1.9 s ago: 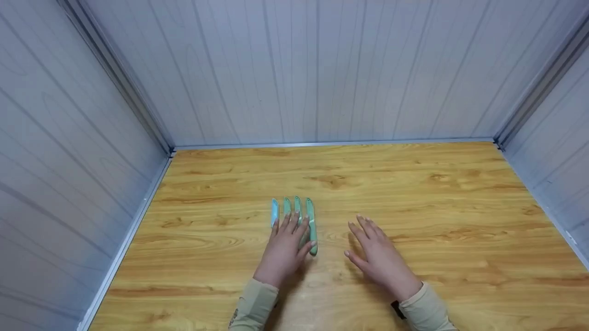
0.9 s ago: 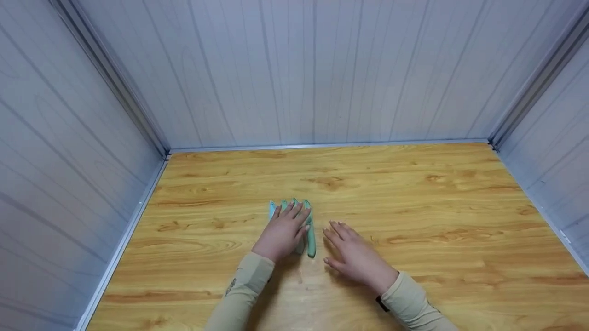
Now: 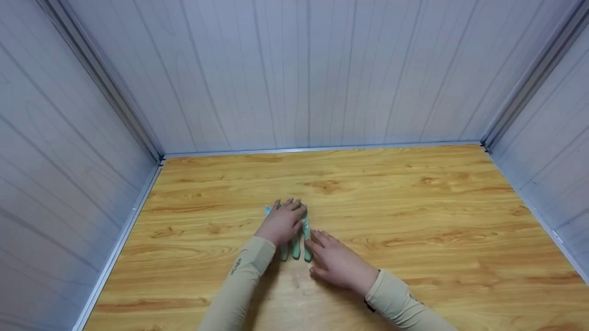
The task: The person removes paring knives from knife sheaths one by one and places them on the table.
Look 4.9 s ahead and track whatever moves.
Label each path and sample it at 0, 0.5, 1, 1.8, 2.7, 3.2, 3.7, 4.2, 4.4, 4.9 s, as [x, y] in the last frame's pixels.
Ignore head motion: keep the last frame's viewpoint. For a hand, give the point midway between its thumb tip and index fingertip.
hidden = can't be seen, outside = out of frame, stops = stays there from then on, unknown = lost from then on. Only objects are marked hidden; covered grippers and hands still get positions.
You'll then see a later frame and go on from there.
green paring knife with white blade: [307, 236] [307, 236] [307, 236] [307, 229] [313, 227] [319, 225] [324, 225] [328, 230] [328, 231] [330, 239]
green knife sheath: [306, 215] hidden hidden hidden [311, 220] [315, 217] [319, 217] [322, 221] [320, 223] [321, 234]
right hand: [305, 253] [300, 252] [300, 250] [298, 246] [310, 235] [312, 231] [322, 236] [330, 243] [331, 244] [340, 253]

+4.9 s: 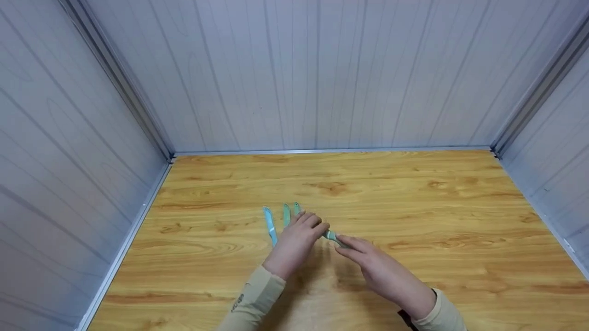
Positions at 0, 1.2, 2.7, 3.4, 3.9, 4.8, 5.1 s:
green paring knife with white blade: [335, 238] [341, 247] [349, 251] stops
green knife sheath: [326, 234] [330, 249] [337, 251] stops
left hand: [316, 229] [327, 248] [337, 249] stops

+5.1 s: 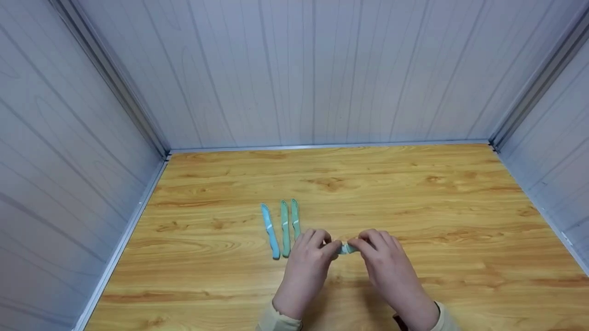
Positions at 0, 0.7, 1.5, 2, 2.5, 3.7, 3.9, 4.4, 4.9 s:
green paring knife with white blade: [349, 248] [351, 249] [352, 248] [354, 248] [356, 248] [358, 247] stops

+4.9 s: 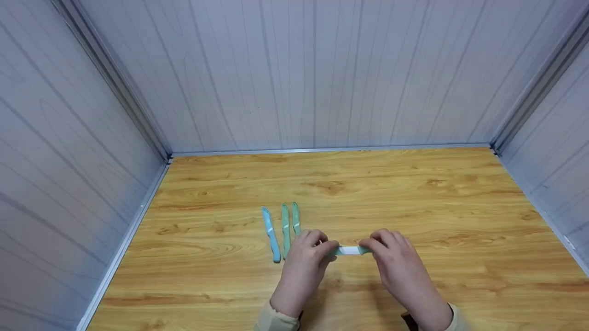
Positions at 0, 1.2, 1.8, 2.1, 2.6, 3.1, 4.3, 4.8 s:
green paring knife with white blade: [362, 249] [364, 249] [370, 246] [371, 245] [374, 245] [373, 247] [360, 257] [360, 257]
green knife sheath: [334, 252] [332, 252] [324, 248] [324, 249] [322, 250] [323, 253] [321, 255] [322, 249]
left hand: [336, 252] [335, 250] [325, 248] [326, 248] [325, 250] [329, 252] [322, 254] [325, 249]
right hand: [362, 248] [364, 248] [371, 244] [374, 244] [376, 244] [372, 249] [352, 257] [352, 256]

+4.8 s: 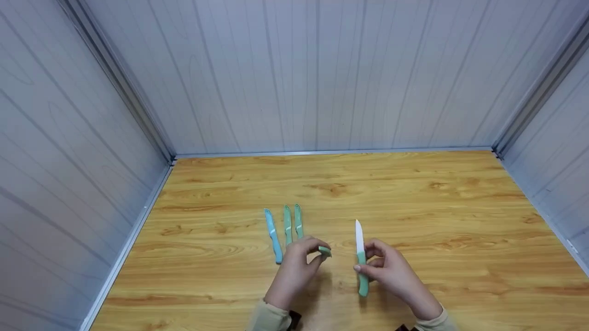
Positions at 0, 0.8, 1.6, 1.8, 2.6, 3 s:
green paring knife with white blade: [362, 258] [357, 256] [352, 242] [350, 238] [341, 230] [340, 229]
green knife sheath: [324, 250] [322, 247] [320, 233] [322, 228] stops
left hand: [327, 251] [317, 241] [314, 227] [315, 222] [318, 219] [320, 219]
right hand: [354, 257] [351, 255] [348, 240] [345, 236] [339, 229] [338, 227]

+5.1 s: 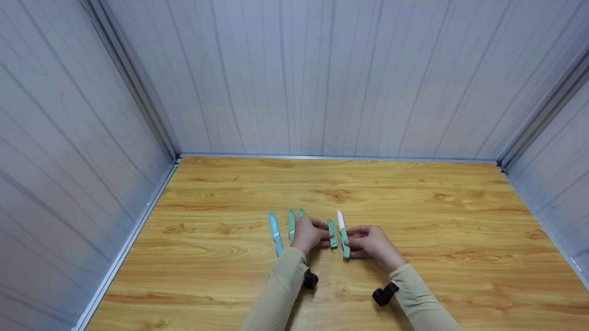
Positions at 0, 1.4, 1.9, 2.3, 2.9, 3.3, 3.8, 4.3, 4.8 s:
left hand: [328, 229] [328, 230] [326, 230] [324, 232] [316, 230] [308, 223] stops
right hand: [342, 236] [344, 236] [346, 238] [349, 243] [347, 247] [335, 247] [321, 250] [309, 259] [303, 258]

